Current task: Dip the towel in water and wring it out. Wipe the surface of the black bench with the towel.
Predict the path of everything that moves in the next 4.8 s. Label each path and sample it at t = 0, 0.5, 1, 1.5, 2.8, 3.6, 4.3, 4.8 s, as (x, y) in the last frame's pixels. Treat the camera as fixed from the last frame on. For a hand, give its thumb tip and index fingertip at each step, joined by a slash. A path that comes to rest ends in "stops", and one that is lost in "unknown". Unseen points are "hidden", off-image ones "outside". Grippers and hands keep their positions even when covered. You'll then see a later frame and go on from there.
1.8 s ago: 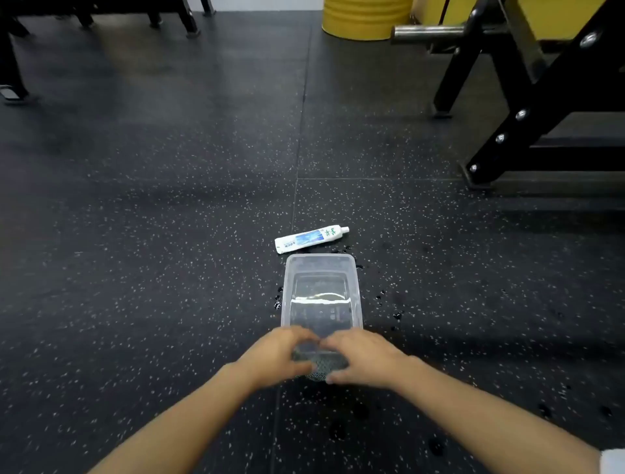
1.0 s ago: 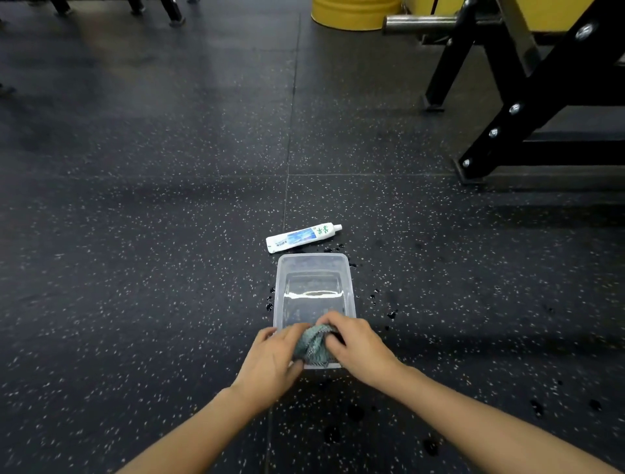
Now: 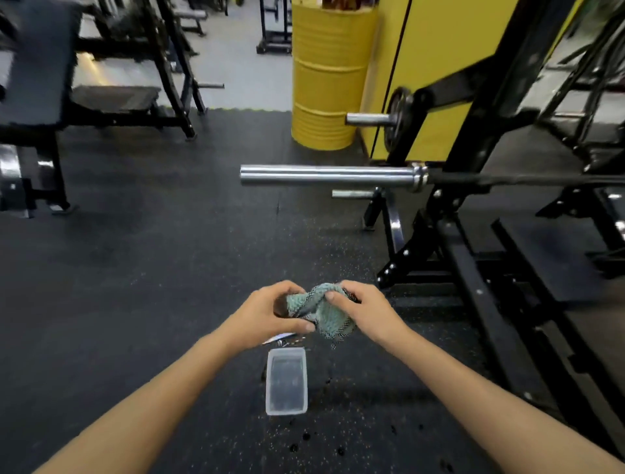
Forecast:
teal knitted towel: (324, 310) (477, 255) outside hidden outside outside (571, 238) (529, 236)
left hand: (316, 330)/(309, 302) (488, 213)/(458, 223) outside unknown
right hand: (326, 293)/(328, 305) (442, 251)/(470, 218) outside unknown

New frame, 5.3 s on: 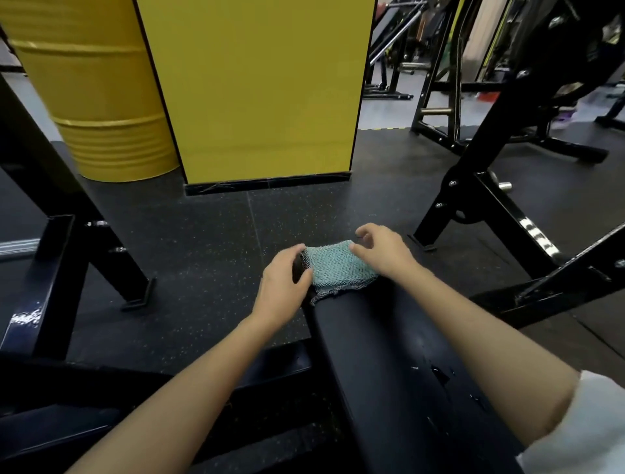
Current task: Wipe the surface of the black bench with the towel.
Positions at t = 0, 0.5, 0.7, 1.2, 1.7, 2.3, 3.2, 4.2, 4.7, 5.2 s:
teal knitted towel: (338, 269) (338, 268) (339, 267) (351, 258) (382, 254) (351, 260) (358, 271) (369, 281) (357, 288) (342, 302)
left hand: (309, 268)/(301, 242) (312, 287)/(303, 257) (312, 289)/(304, 258) (313, 291)/(305, 259) (313, 292)/(306, 259) (314, 294)/(306, 260) (304, 280)/(311, 260) (291, 279)/(313, 260) (291, 281)/(312, 260) (280, 287)/(311, 260)
right hand: (349, 243)/(356, 233) (312, 269)/(304, 247) (318, 268)/(306, 246) (327, 259)/(319, 237) (367, 255)/(354, 235) (334, 261)/(321, 241) (339, 275)/(326, 251) (350, 284)/(338, 258) (331, 291)/(324, 262) (317, 304)/(307, 276)

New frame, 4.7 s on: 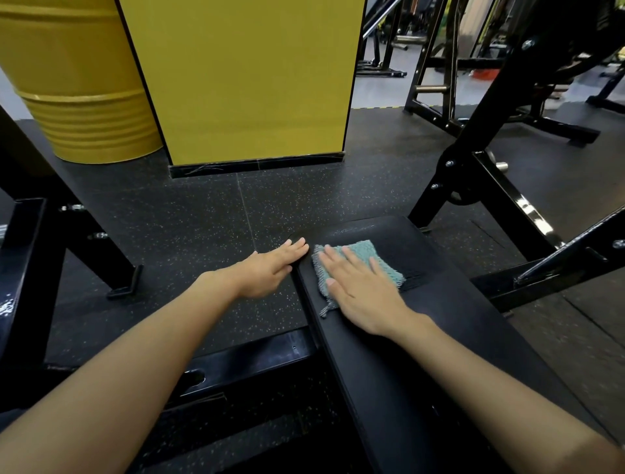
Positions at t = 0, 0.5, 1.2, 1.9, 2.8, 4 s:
teal knitted towel: (355, 273) (341, 288) (346, 288) (429, 275) (416, 259) (395, 268)
left hand: (285, 266)/(308, 244) (274, 273)/(307, 244) (304, 256)/(308, 243) (305, 266)/(307, 243) (334, 270)/(338, 244) (333, 268)/(338, 243)
right hand: (329, 276)/(321, 246) (314, 291)/(303, 261) (319, 291)/(307, 260) (408, 277)/(397, 249) (396, 261)/(385, 236) (370, 270)/(359, 245)

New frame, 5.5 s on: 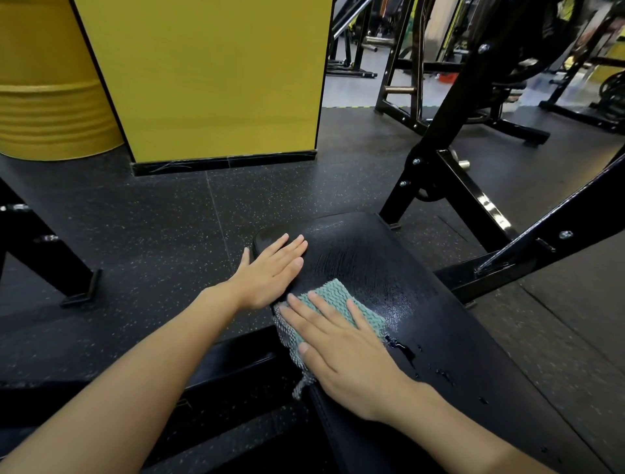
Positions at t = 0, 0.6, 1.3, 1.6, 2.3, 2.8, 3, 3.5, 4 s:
teal knitted towel: (327, 324) (431, 300) (413, 318) (429, 290) (418, 288) (391, 378) (396, 389) (398, 363) (409, 353)
left hand: (299, 259)/(307, 240) (304, 268)/(305, 239) (339, 289)/(352, 259) stops
right hand: (306, 341)/(279, 300) (404, 300)/(390, 269) (391, 325)/(372, 289) (414, 288)/(403, 259) (397, 289)/(384, 259) (361, 405)/(336, 349) (371, 408)/(347, 364) (364, 376)/(344, 318) (389, 364)/(363, 310)

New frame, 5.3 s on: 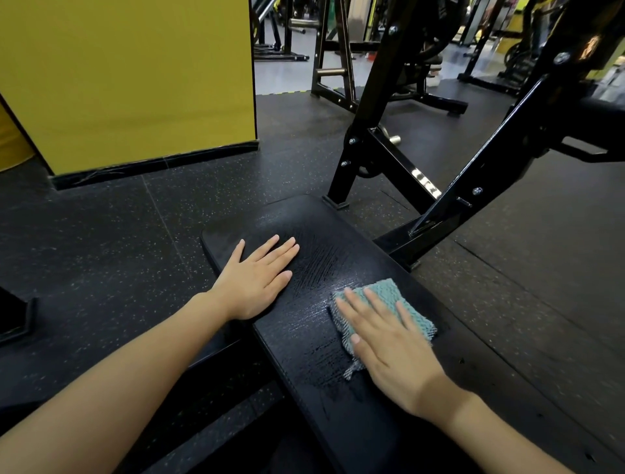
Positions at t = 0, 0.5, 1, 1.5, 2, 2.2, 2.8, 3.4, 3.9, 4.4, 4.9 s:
teal knitted towel: (380, 319) (373, 279) (398, 326) (370, 327) (406, 339) (399, 342) (387, 342) (345, 375) (406, 349) (394, 361) (435, 326)
left hand: (288, 271)/(298, 241) (288, 271)/(298, 241) (288, 274)/(299, 242) (297, 293)/(312, 258) (312, 305)/(326, 270) (312, 303)/(327, 269) (312, 304)/(326, 270) (313, 306)/(322, 272) (318, 321)/(321, 283) (319, 320)/(321, 284) (342, 324)/(343, 289)
right hand: (359, 334)/(334, 294) (349, 280)/(338, 254) (379, 342)/(353, 306) (351, 342)/(323, 293) (392, 354)/(360, 309) (374, 359)/(346, 311) (368, 358)/(337, 314) (331, 408)/(302, 370) (380, 370)/(363, 335) (373, 386)/(349, 346) (412, 331)/(390, 296)

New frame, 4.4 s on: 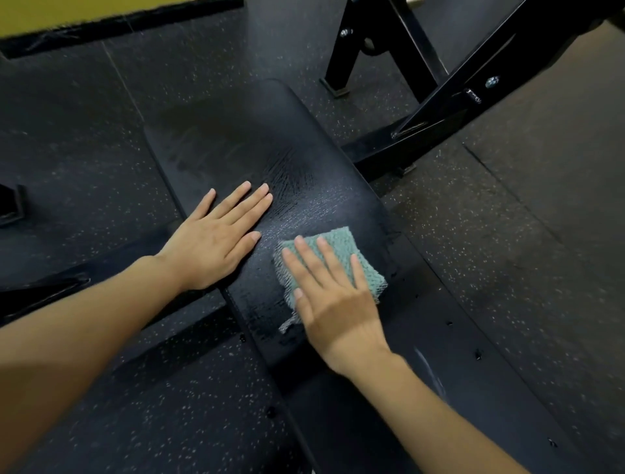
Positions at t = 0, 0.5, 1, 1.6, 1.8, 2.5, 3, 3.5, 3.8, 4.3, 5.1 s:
teal knitted towel: (328, 271) (375, 241) (442, 309) (403, 258) (444, 309) (444, 325) (401, 291) (469, 357) (444, 336) (459, 348) (428, 332)
left hand: (256, 230)/(267, 192) (278, 235)/(290, 198) (337, 252)/(349, 217) (334, 253)/(347, 221) (336, 254)/(349, 221) (325, 262)/(353, 234) (322, 262)/(352, 236) (320, 262)/(350, 237) (321, 263)/(351, 237) (322, 260)/(351, 236) (335, 271)/(371, 254)
right hand: (300, 290)/(290, 254) (346, 246)/(339, 208) (411, 312)/(414, 271) (378, 254)/(386, 220) (416, 301)/(428, 266) (415, 302)/(442, 278) (373, 273)/(393, 250) (441, 334)/(470, 311) (423, 304)/(458, 294) (433, 324)/(463, 302) (401, 315)/(422, 288)

